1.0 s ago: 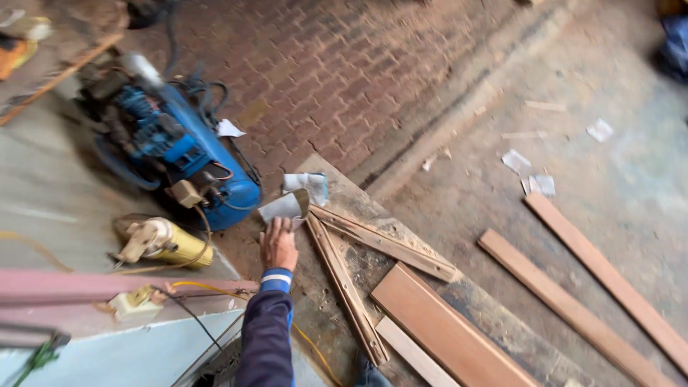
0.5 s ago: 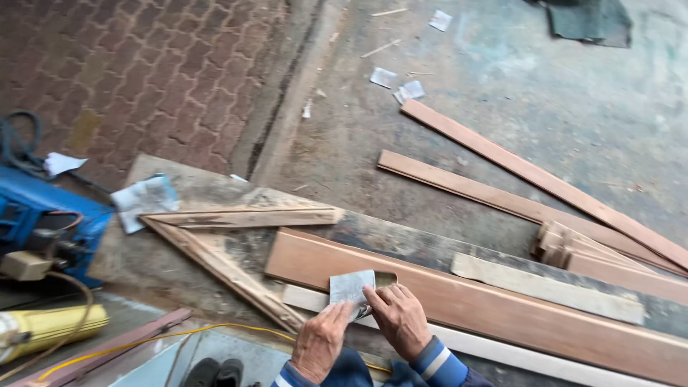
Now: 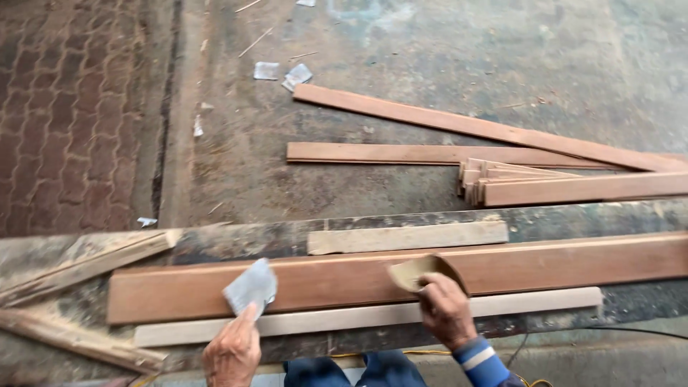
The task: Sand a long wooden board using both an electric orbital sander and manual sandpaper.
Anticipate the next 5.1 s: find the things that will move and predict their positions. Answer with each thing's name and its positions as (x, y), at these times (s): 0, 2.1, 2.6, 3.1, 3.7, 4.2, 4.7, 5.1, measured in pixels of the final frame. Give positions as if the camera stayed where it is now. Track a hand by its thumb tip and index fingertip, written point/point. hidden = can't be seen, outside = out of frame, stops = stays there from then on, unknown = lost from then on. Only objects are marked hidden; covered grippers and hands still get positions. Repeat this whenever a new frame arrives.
folded pale grey sandpaper: (252, 287) hidden hidden (325, 268) (332, 272) (406, 277) (391, 272) (306, 280)
brown sandpaper sheet: (427, 276) (383, 285) (453, 267) (466, 270) (414, 273) (569, 277) (569, 277) (432, 281)
right hand: (415, 293)/(418, 292) (401, 279)/(391, 262) (466, 273)/(463, 256) (467, 285)/(461, 263) (413, 287)/(396, 267) (544, 273)/(556, 261) (533, 273)/(550, 259) (437, 291)/(426, 271)

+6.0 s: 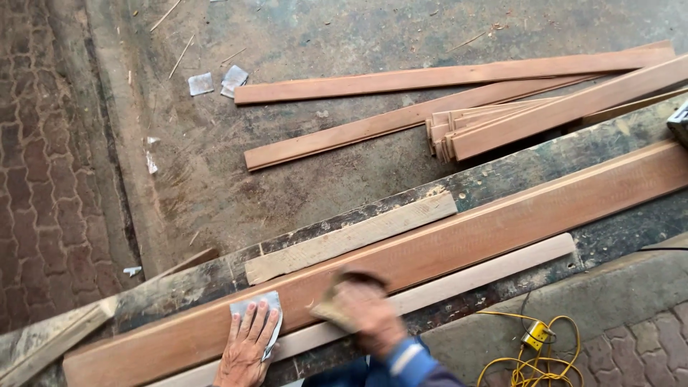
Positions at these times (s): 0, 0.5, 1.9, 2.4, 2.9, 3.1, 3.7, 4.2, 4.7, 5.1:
folded pale grey sandpaper: (257, 320) (357, 281) (330, 283) (287, 298) (410, 267) (543, 207) (456, 244) (464, 241) stops
brown sandpaper sheet: (348, 299) (422, 269) (581, 206) (514, 223) (552, 216) (680, 176) (678, 166) outside (656, 202) outside
left hand: (276, 350)/(272, 317) (367, 306)/(378, 276) (353, 309)/(347, 277) (309, 324)/(305, 294) (418, 302)/(426, 262) (542, 236)/(564, 201) (460, 266)/(472, 243) (467, 264)/(481, 239) (469, 264)/(483, 239) (474, 267)/(489, 239)
right hand: (349, 312)/(336, 297) (406, 286)/(408, 261) (539, 209)/(543, 194) (497, 230)/(497, 211) (542, 226)/(534, 206) (644, 175)/(651, 163) (646, 165)/(656, 153) (658, 168)/(667, 158) (631, 202)/(636, 187) (672, 171)/(686, 160)

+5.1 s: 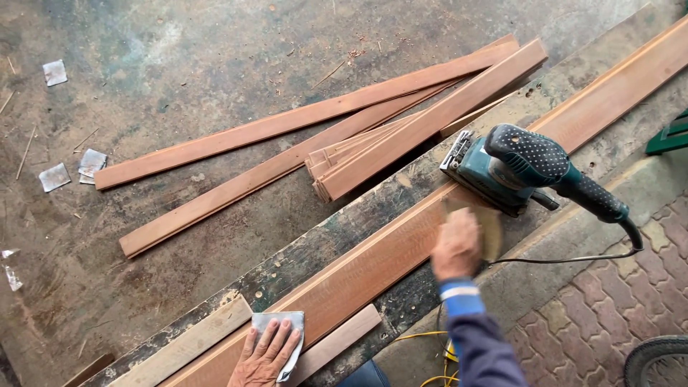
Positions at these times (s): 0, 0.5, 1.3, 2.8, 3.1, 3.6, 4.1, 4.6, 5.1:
folded pale grey sandpaper: (278, 339) (280, 337) (278, 338) (248, 364) outside outside outside outside outside
brown sandpaper sheet: (472, 229) (443, 227) (409, 254) (384, 254) (361, 283) (319, 338) (281, 374) (259, 354) (238, 358)
left hand: (291, 364)/(295, 333) (288, 364)/(296, 328) (286, 364)/(295, 330) (265, 386)/(264, 355) outside outside outside outside outside
right hand: (448, 223)/(456, 210) (413, 231)/(415, 215) (384, 263)/(390, 251) (366, 265)/(364, 252) (338, 303)/(336, 284) (293, 342)/(296, 328) (257, 381)/(250, 369) (236, 364)/(245, 368) (214, 376)/(218, 365)

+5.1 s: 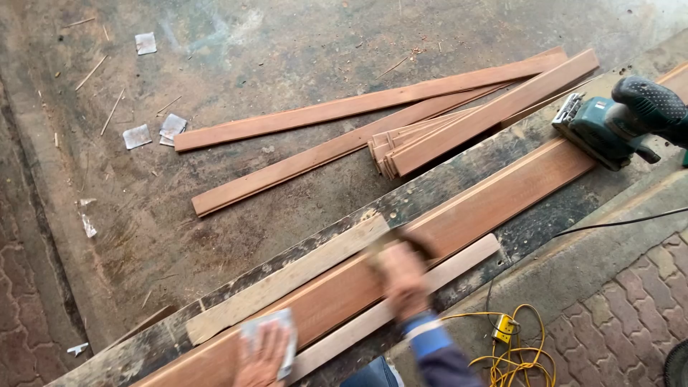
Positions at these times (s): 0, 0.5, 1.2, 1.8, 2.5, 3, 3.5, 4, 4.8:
folded pale grey sandpaper: (269, 340) (319, 303) (319, 302) (320, 302) (342, 294) (299, 318) (289, 331) outside (415, 242)
brown sandpaper sheet: (397, 250) (396, 270) (504, 220) (411, 244) (488, 219) (502, 219) (496, 226) (376, 257) (525, 175)
left hand: (294, 369)/(283, 330) (322, 324)/(334, 296) (320, 324)/(334, 297) (318, 322)/(331, 296) (335, 316)/(357, 287) (304, 340)/(313, 310) (292, 355)/(301, 322) outside/(189, 383) (416, 273)/(428, 234)
right hand: (376, 264)/(376, 257) (389, 285)/(385, 276) (479, 219)/(487, 208) (400, 256)/(399, 245) (475, 230)/(470, 220) (478, 233)/(479, 220) (465, 231)/(468, 221) (371, 274)/(361, 261) (508, 185)/(506, 179)

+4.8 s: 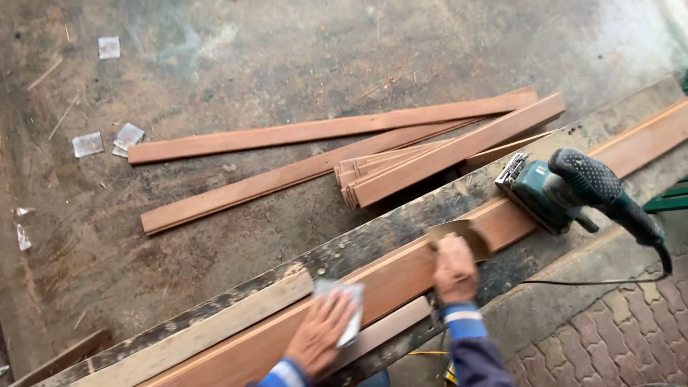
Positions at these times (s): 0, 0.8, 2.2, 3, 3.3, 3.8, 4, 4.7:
folded pale grey sandpaper: (339, 309) (307, 332) outside (215, 371) stops
brown sandpaper sheet: (460, 240) (496, 220) outside (399, 312) (312, 335) (353, 315) (439, 272) (407, 293)
left hand: (336, 344)/(352, 301) (307, 363)/(320, 325) outside outside/(226, 360) outside/(223, 358) stops
right hand: (443, 248)/(442, 241) (483, 235)/(482, 223) outside (377, 316)/(374, 298) (307, 337)/(298, 325) (346, 313)/(342, 308) (416, 261)/(418, 262) (389, 293)/(377, 276)

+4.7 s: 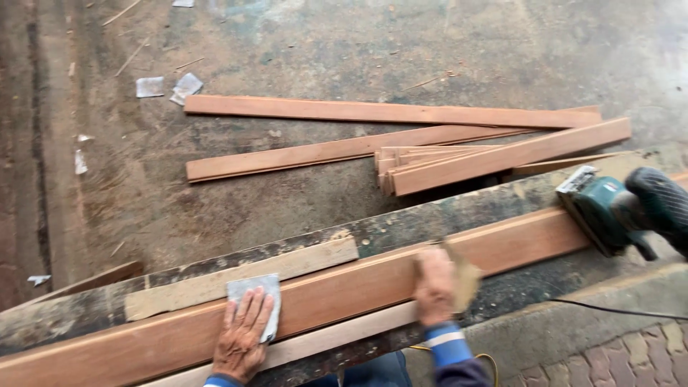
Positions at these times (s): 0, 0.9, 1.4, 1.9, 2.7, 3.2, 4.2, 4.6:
folded pale grey sandpaper: (255, 303) (393, 267) (381, 274) stops
brown sandpaper sheet: (448, 275) (477, 256) (489, 257) (504, 255) (582, 244) (580, 264) (580, 261) (577, 239)
left hand: (257, 331)/(268, 296) (386, 293)/(408, 263) (381, 297)/(394, 269) stops
right hand: (430, 271)/(421, 253) (456, 260)/(452, 242) (459, 251)/(460, 241) (478, 245)/(476, 235) (550, 238)/(551, 229) (549, 258)/(550, 249) (550, 248)/(554, 239) (537, 228)/(536, 222)

